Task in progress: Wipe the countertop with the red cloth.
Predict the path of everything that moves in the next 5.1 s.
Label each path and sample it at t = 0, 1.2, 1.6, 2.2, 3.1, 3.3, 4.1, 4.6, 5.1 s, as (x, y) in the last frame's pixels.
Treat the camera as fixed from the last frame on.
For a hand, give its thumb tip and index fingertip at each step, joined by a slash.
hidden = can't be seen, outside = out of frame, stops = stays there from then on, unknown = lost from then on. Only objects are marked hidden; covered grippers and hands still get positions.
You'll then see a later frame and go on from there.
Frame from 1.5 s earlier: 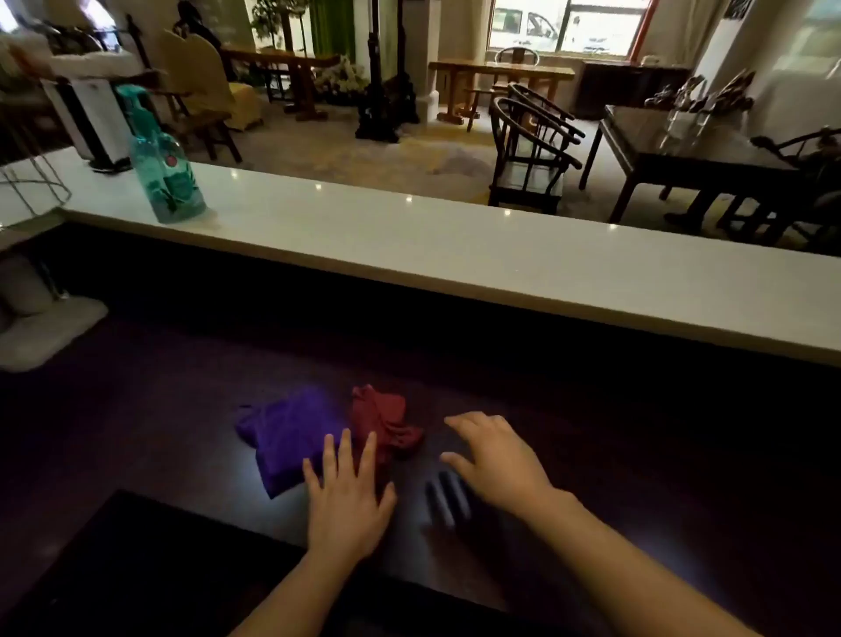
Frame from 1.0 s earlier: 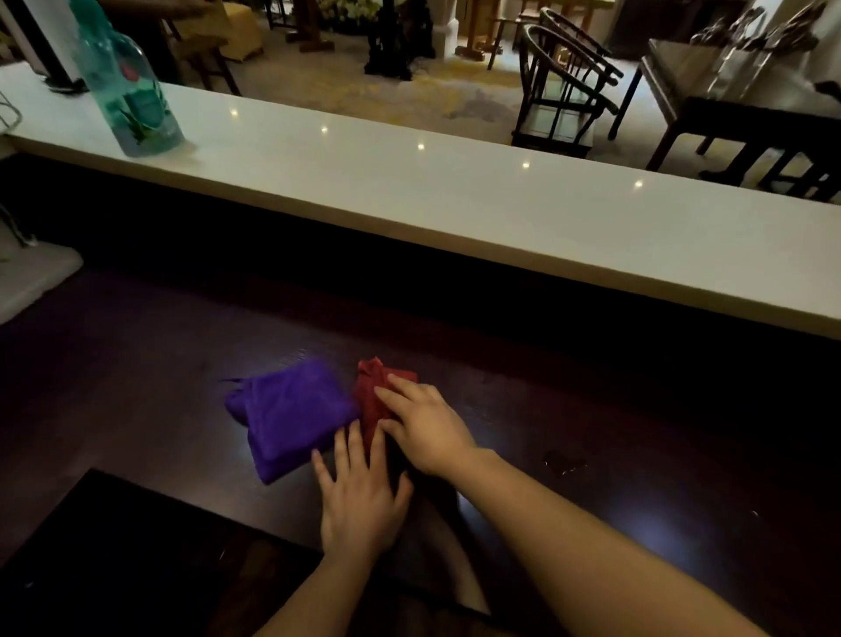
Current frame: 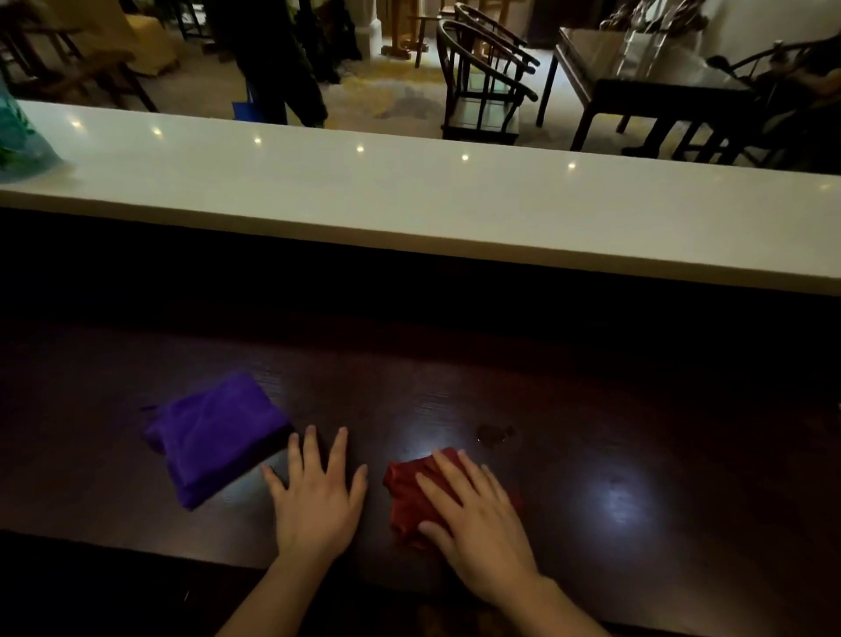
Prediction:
red cloth: (436, 496) (514, 418) (493, 421) (481, 448) (401, 432) (426, 434) (539, 425) (510, 404) (460, 412)
left hand: (359, 463)/(337, 426) (382, 461)/(369, 422) (379, 459)/(368, 422) (375, 459)/(365, 423) (369, 464)/(342, 421) (365, 470)/(346, 423) (378, 463)/(355, 428) (373, 460)/(353, 427) (367, 461)/(354, 430)
right hand: (421, 529)/(421, 471) (503, 418)/(504, 392) (484, 425)/(476, 400) (474, 468)/(466, 434) (386, 447)/(379, 417) (417, 447)/(412, 418) (521, 424)/(526, 398) (494, 400)/(499, 375) (446, 418)/(445, 390)

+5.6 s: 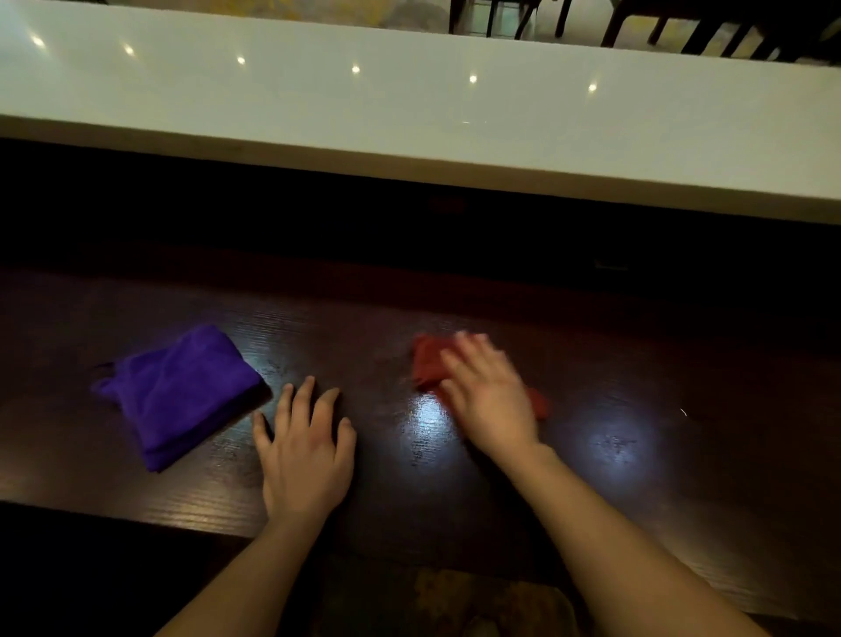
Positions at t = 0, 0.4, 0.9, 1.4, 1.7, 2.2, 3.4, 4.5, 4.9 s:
red cloth: (463, 374) (481, 418) (508, 455) (569, 460) (629, 390) (699, 429) (694, 404) (645, 354) (617, 363)
left hand: (342, 420)/(331, 394) (342, 421)/(331, 395) (344, 420)/(330, 390) (474, 435)/(453, 389) (495, 450)/(476, 410) (496, 451)/(475, 410) (491, 449)/(473, 414) stops
right hand: (448, 384)/(449, 355) (469, 429)/(462, 397) (491, 473)/(485, 437) (553, 473)/(548, 434) (612, 381)/(618, 354) (685, 423)/(693, 400) (676, 401)/(681, 374) (628, 350)/(634, 326) (603, 363)/(601, 337)

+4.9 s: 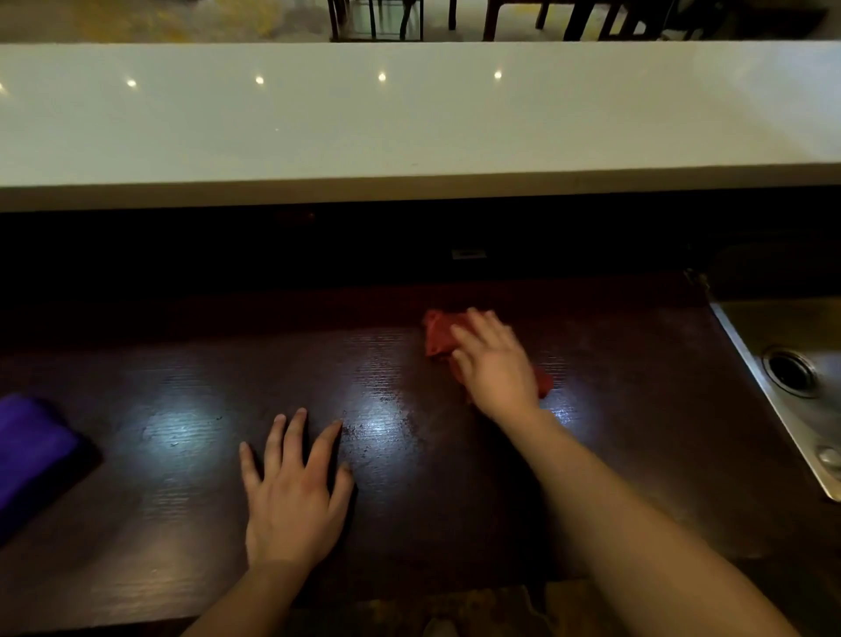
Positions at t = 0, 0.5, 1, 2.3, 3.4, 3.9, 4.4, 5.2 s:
red cloth: (473, 352) (471, 392) (461, 417) (432, 370) (307, 363) (305, 347) (213, 426) (469, 397)
left hand: (343, 468)/(333, 431) (344, 468)/(333, 432) (344, 466)/(333, 429) (334, 466)/(326, 439) (214, 498)/(203, 450) (216, 501)/(192, 450) (204, 500)/(174, 442) (213, 500)/(208, 451)
right hand: (459, 354)/(457, 328) (475, 377)/(463, 362) (427, 441)/(432, 388) (415, 374)/(423, 335) (288, 373)/(296, 331) (292, 356)/(295, 321) (218, 441)/(196, 407) (458, 413)/(462, 371)

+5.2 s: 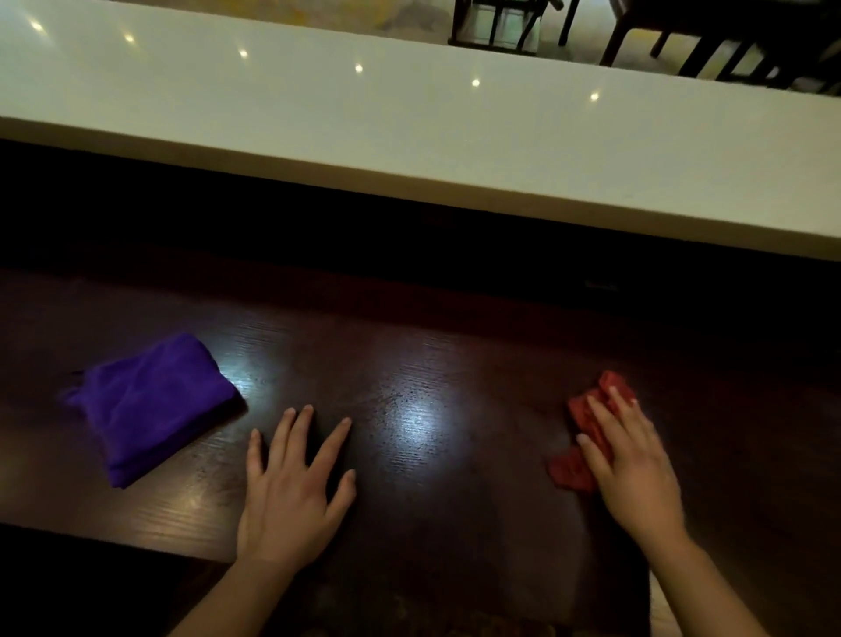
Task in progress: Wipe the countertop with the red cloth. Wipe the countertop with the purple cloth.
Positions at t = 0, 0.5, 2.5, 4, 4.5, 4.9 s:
red cloth: (595, 431) (406, 443) (315, 359) stops
purple cloth: (155, 405) (155, 405) (193, 340) (420, 380) (275, 438) (407, 415)
left hand: (347, 473)/(341, 425) (345, 472)/(333, 421) (329, 475)/(314, 446) (318, 469)/(310, 437) (218, 456)/(220, 424) (239, 460)/(229, 420)
right hand: (580, 444)/(591, 402) (391, 462)/(385, 418) (236, 354)/(215, 330) (397, 392)/(411, 353) (258, 469)/(252, 420) (396, 427)/(404, 386)

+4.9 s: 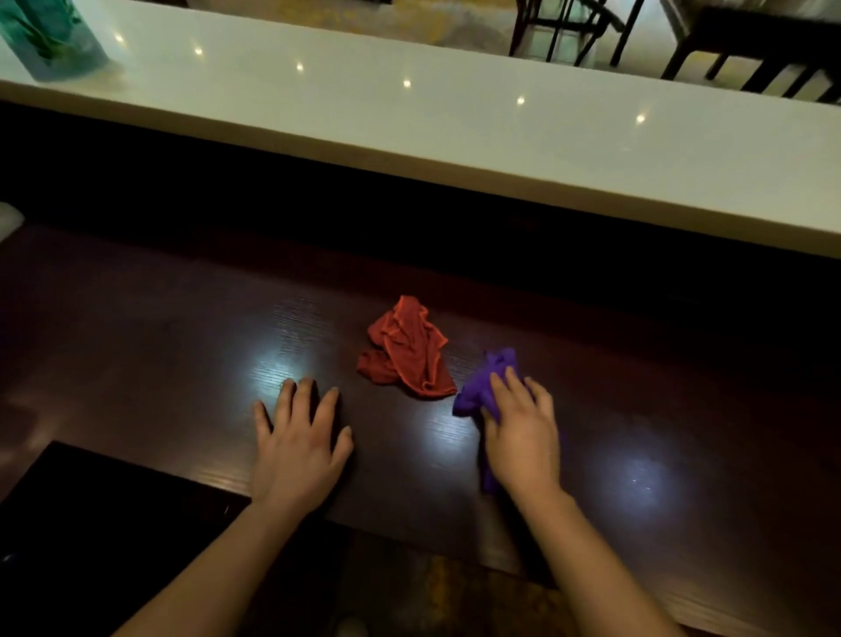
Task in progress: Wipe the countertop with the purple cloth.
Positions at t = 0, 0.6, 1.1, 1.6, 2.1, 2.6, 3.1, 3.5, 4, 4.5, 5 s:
purple cloth: (499, 405) (555, 379) (693, 448) (771, 491) (840, 473) (749, 463) (637, 439) (691, 364) (648, 351) (741, 405) (767, 511)
left hand: (345, 431)/(330, 396) (508, 451)/(490, 408) (513, 451)/(491, 407) (525, 449)/(517, 410) (552, 444)/(536, 404) (551, 445)/(536, 405) (550, 444)/(533, 406) (552, 444)/(535, 405) (552, 447)/(533, 410) (553, 446)/(521, 409) (557, 449)/(521, 412)
right hand: (486, 416)/(493, 378) (529, 383)/(527, 351) (666, 461)/(665, 423) (737, 486)/(753, 451) (816, 457)/(831, 433) (734, 477)/(731, 431) (603, 462)/(596, 419) (670, 349)/(668, 325) (633, 330)/(628, 310) (731, 410)/(725, 377) (756, 532)/(740, 477)

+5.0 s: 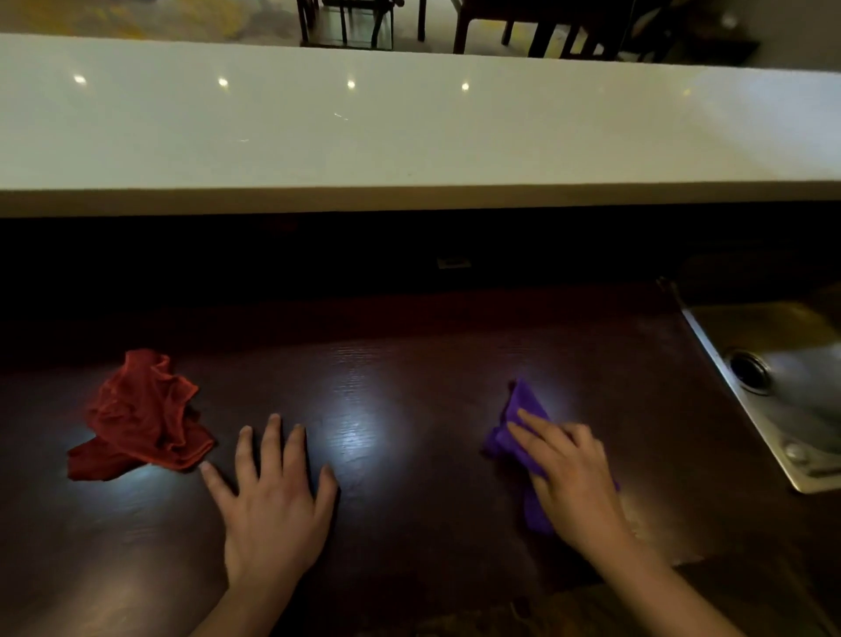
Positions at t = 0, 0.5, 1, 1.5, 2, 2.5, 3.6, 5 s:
purple cloth: (539, 453) (569, 453) (567, 355) (494, 330) (426, 326) (313, 425) (493, 435) (101, 555)
left hand: (328, 474)/(299, 442) (331, 476)/(305, 438) (331, 476)/(311, 437) (331, 476)/(316, 435) (253, 514)/(261, 466) (232, 536)/(241, 477) (232, 534)/(240, 478) (0, 594)/(15, 544)
right hand: (535, 475)/(513, 429) (533, 466)/(536, 430) (539, 344)/(543, 323) (472, 318)/(471, 297) (410, 318)/(410, 296) (305, 443)/(278, 415) (485, 458)/(482, 420) (36, 610)/(22, 585)

